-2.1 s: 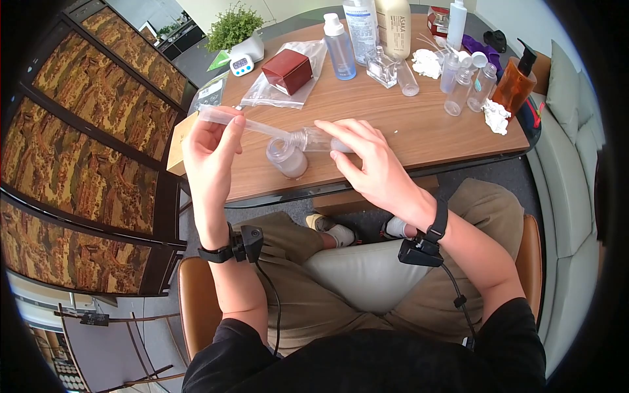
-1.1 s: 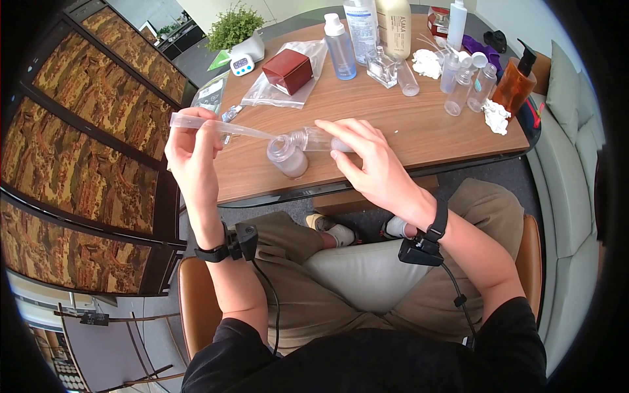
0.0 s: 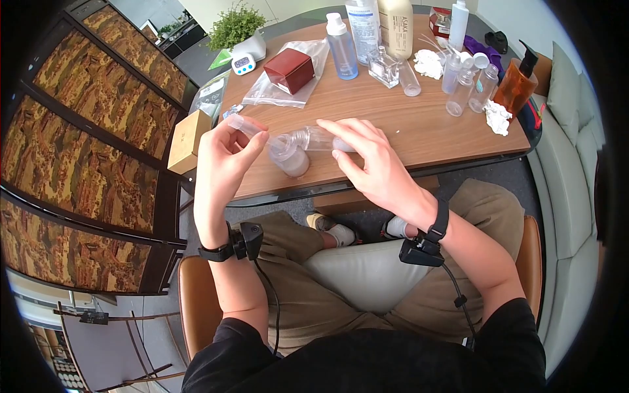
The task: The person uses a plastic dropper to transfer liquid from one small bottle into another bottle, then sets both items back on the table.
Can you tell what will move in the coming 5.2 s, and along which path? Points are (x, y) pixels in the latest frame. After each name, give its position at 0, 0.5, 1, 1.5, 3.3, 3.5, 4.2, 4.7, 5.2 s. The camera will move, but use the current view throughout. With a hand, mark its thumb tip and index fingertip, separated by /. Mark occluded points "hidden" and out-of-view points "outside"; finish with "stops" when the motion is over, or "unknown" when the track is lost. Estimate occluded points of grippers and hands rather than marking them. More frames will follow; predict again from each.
left hand: (264, 134)/(263, 132) (264, 134)/(263, 132) (264, 134)/(262, 132) (263, 132)/(262, 131) (236, 119)/(239, 114) (238, 119)/(240, 115) (241, 120)/(242, 115) (234, 119)/(237, 114) (234, 117)/(235, 114)

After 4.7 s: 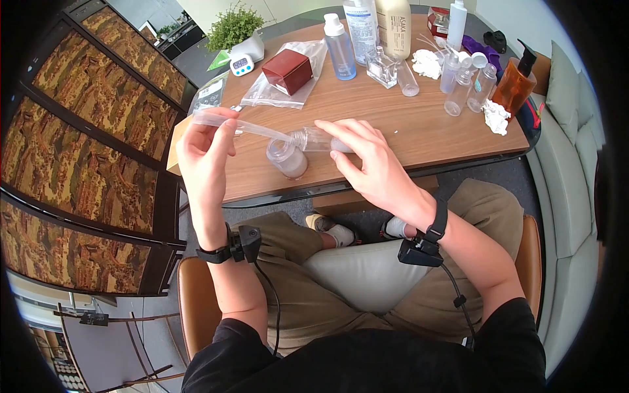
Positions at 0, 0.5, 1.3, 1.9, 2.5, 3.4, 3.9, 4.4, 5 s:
clear plastic dropper: (240, 126) (240, 126) (242, 126) (240, 127) (236, 126) (228, 126) stops
left hand: (232, 121)/(235, 115) (232, 119)/(233, 116) (234, 120)/(236, 117) (232, 120)/(234, 118) (227, 122)/(231, 116) (217, 120)/(221, 116) (219, 119)/(223, 115) (218, 115)/(223, 112) (211, 117)/(216, 114)

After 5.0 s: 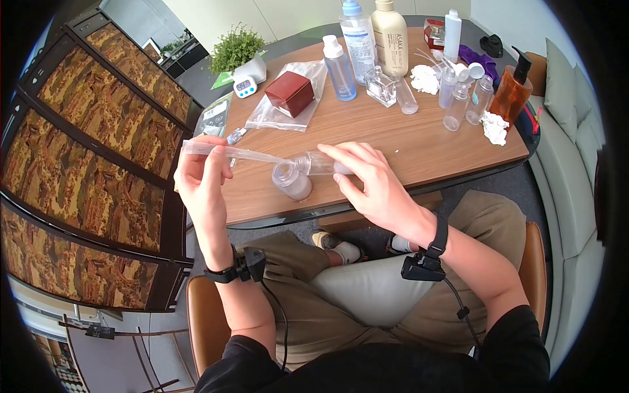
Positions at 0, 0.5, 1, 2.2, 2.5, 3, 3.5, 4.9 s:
clear plastic dropper: (231, 152) (220, 153) (242, 156) (257, 158) stops
left hand: (217, 144)/(222, 141) (207, 146)/(212, 141) (236, 151)/(238, 147) (266, 160)/(267, 156) stops

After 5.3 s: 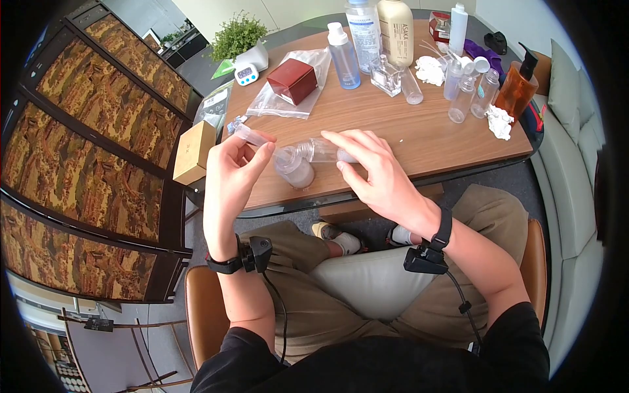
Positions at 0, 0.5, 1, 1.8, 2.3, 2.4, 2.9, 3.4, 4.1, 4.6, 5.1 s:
clear plastic dropper: (258, 142) (255, 143) (225, 141) (252, 140) (251, 140) (252, 139) (250, 139) (248, 138) (229, 138) (220, 140) (252, 144)

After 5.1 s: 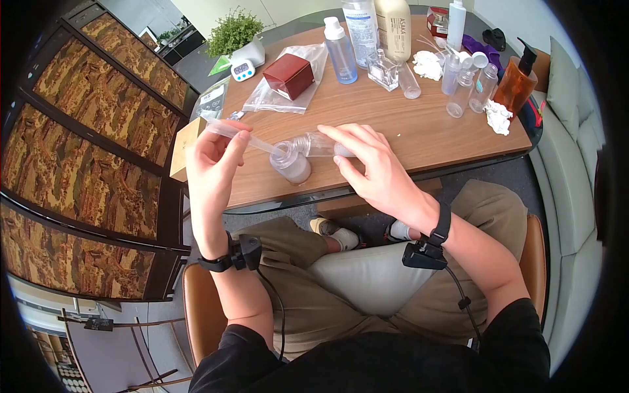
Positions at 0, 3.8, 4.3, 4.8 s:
left hand: (246, 133)/(247, 130) (269, 148)/(262, 148) stops

